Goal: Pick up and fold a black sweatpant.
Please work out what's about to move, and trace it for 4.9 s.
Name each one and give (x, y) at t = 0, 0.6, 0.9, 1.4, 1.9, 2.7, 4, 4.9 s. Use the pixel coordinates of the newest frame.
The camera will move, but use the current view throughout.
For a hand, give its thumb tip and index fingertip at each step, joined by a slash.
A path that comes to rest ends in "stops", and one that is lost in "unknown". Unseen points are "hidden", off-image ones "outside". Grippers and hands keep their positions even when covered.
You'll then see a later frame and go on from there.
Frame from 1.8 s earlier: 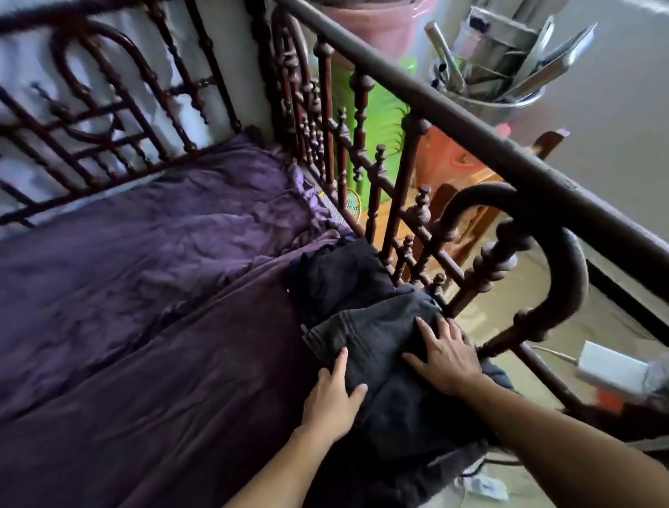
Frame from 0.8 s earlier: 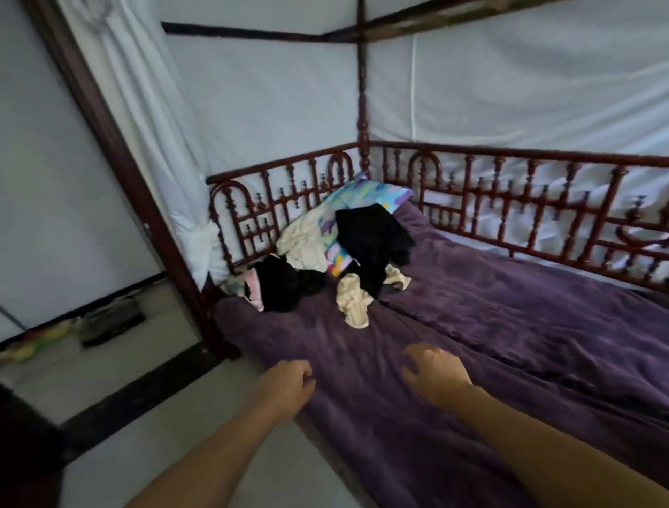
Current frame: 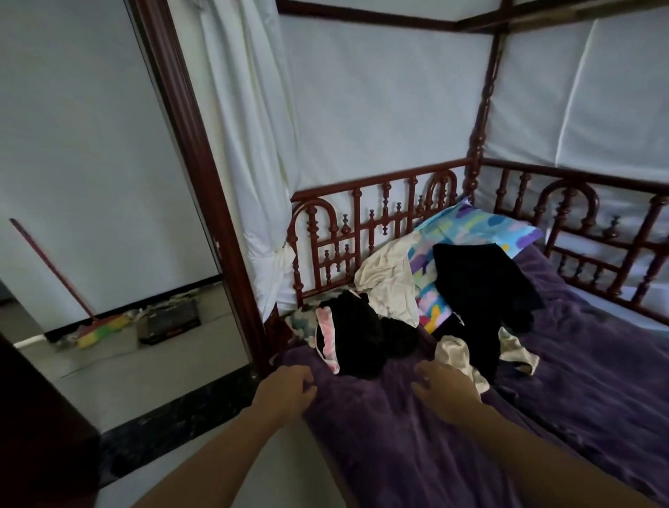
black sweatpants with pink and white stripes: (358, 335) (358, 335) (358, 335) (357, 336) (347, 302) (351, 258) (347, 230) (408, 264)
left hand: (316, 384)/(313, 380) (265, 292)/(266, 293) (278, 287)/(277, 290) (291, 304)/(290, 307) (330, 300)/(344, 288) (345, 196)/(355, 190) (351, 153)/(347, 152) (373, 161)/(378, 164)
right hand: (412, 381)/(417, 374) (330, 311)/(337, 305) (328, 311)/(335, 307) (326, 340)/(330, 346) (344, 274)/(338, 274) (339, 250)/(358, 238) (317, 223)/(344, 227) (444, 248)/(445, 234)

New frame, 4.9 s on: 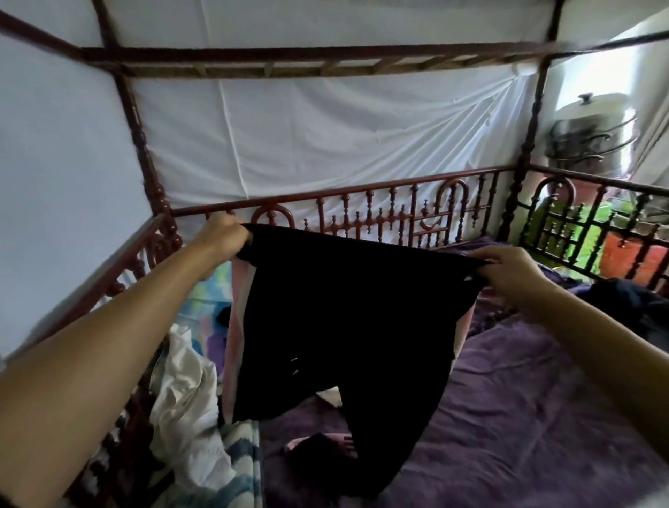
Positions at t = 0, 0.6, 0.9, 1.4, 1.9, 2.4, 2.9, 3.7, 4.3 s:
black sweatpants with pink and white stripes: (355, 330) (487, 338) (529, 329) (590, 334) (600, 355) (583, 362) (556, 384) (517, 384) (530, 376)
left hand: (244, 242)/(255, 244) (441, 282)/(435, 235) (483, 262)/(485, 261) (549, 264)/(551, 267) (577, 293)/(579, 294) (519, 352)/(514, 350) (454, 416)/(441, 408) (412, 396)/(408, 395) (455, 401)/(453, 399)
right hand: (474, 274)/(460, 263) (585, 339)/(570, 303) (617, 340)/(621, 340) outside (666, 362)/outside (605, 358)/(599, 353) (514, 368)/(517, 377) (481, 372)/(475, 367) (500, 371)/(495, 362)

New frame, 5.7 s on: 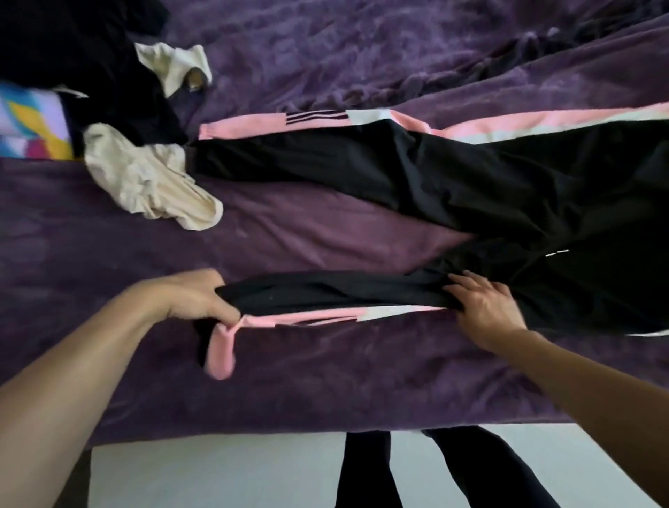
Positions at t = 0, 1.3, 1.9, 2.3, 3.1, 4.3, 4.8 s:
black sweatpants with pink and white stripes: (491, 236) (517, 231) (531, 240) (524, 210) (474, 180) (348, 163) (379, 140)
left hand: (234, 329)/(218, 320) (468, 314)/(469, 287) (494, 357)/(499, 359) (447, 199)/(451, 199) (405, 233)/(403, 215) (209, 132)/(193, 137) (228, 104)/(218, 91)
right hand: (453, 310)/(440, 283) outside outside outside (570, 211)/(563, 185) (318, 111)/(321, 96) (309, 155)/(314, 134)

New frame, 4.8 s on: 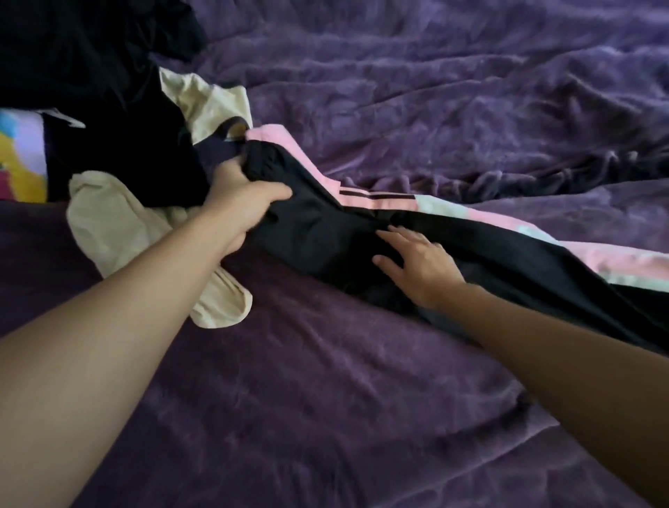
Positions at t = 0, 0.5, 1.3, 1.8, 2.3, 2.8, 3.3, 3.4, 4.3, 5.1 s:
black sweatpants with pink and white stripes: (481, 267) (575, 307) (635, 312) (535, 299) (544, 303) (463, 269) (465, 262) (468, 266) outside outside
left hand: (293, 189)/(281, 170) (532, 344)/(508, 289) (602, 322)/(593, 303) (495, 317)/(486, 285) (498, 317)/(489, 294) (353, 290)/(353, 290) (444, 230)/(410, 193) (435, 241)/(430, 199) outside outside
right hand: (375, 256)/(379, 227) (603, 339)/(604, 324) outside (566, 326)/(563, 300) outside (434, 253)/(432, 233) (494, 263)/(533, 244) (496, 269)/(537, 246) outside outside

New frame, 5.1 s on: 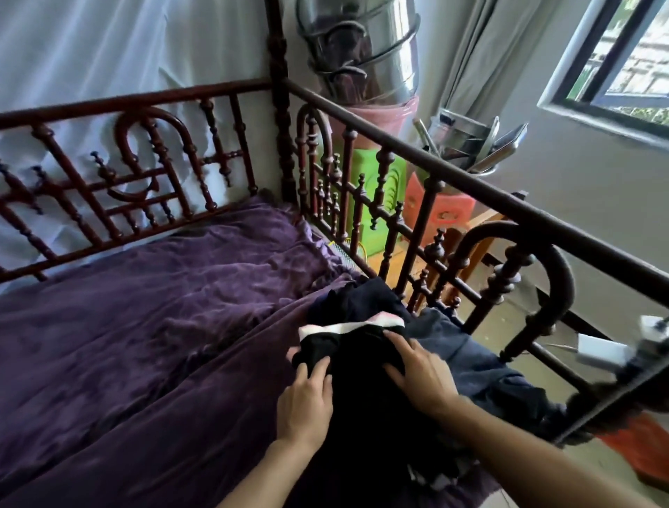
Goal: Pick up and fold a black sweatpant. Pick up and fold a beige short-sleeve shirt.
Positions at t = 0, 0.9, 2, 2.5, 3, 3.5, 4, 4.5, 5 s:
black sweatpants with pink and white stripes: (355, 382) (366, 305) hidden hidden hidden hidden hidden hidden hidden
left hand: (331, 372)/(328, 350) (357, 323)/(347, 307) unknown
right hand: (384, 363)/(383, 327) (392, 292)/(388, 282) outside outside outside outside outside outside outside

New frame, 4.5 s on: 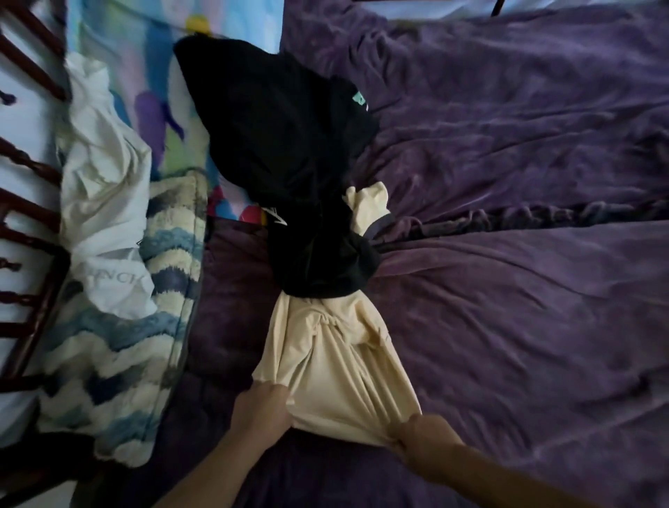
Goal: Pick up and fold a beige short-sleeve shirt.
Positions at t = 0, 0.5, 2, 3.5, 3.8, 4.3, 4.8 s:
beige short-sleeve shirt: (334, 367) (285, 298) (35, 407) (362, 477) (352, 465) (81, 442) outside
left hand: (279, 402)/(284, 401) (98, 331)/(78, 363) unknown
right hand: (388, 440)/(392, 432) (348, 224)/(352, 246) unknown

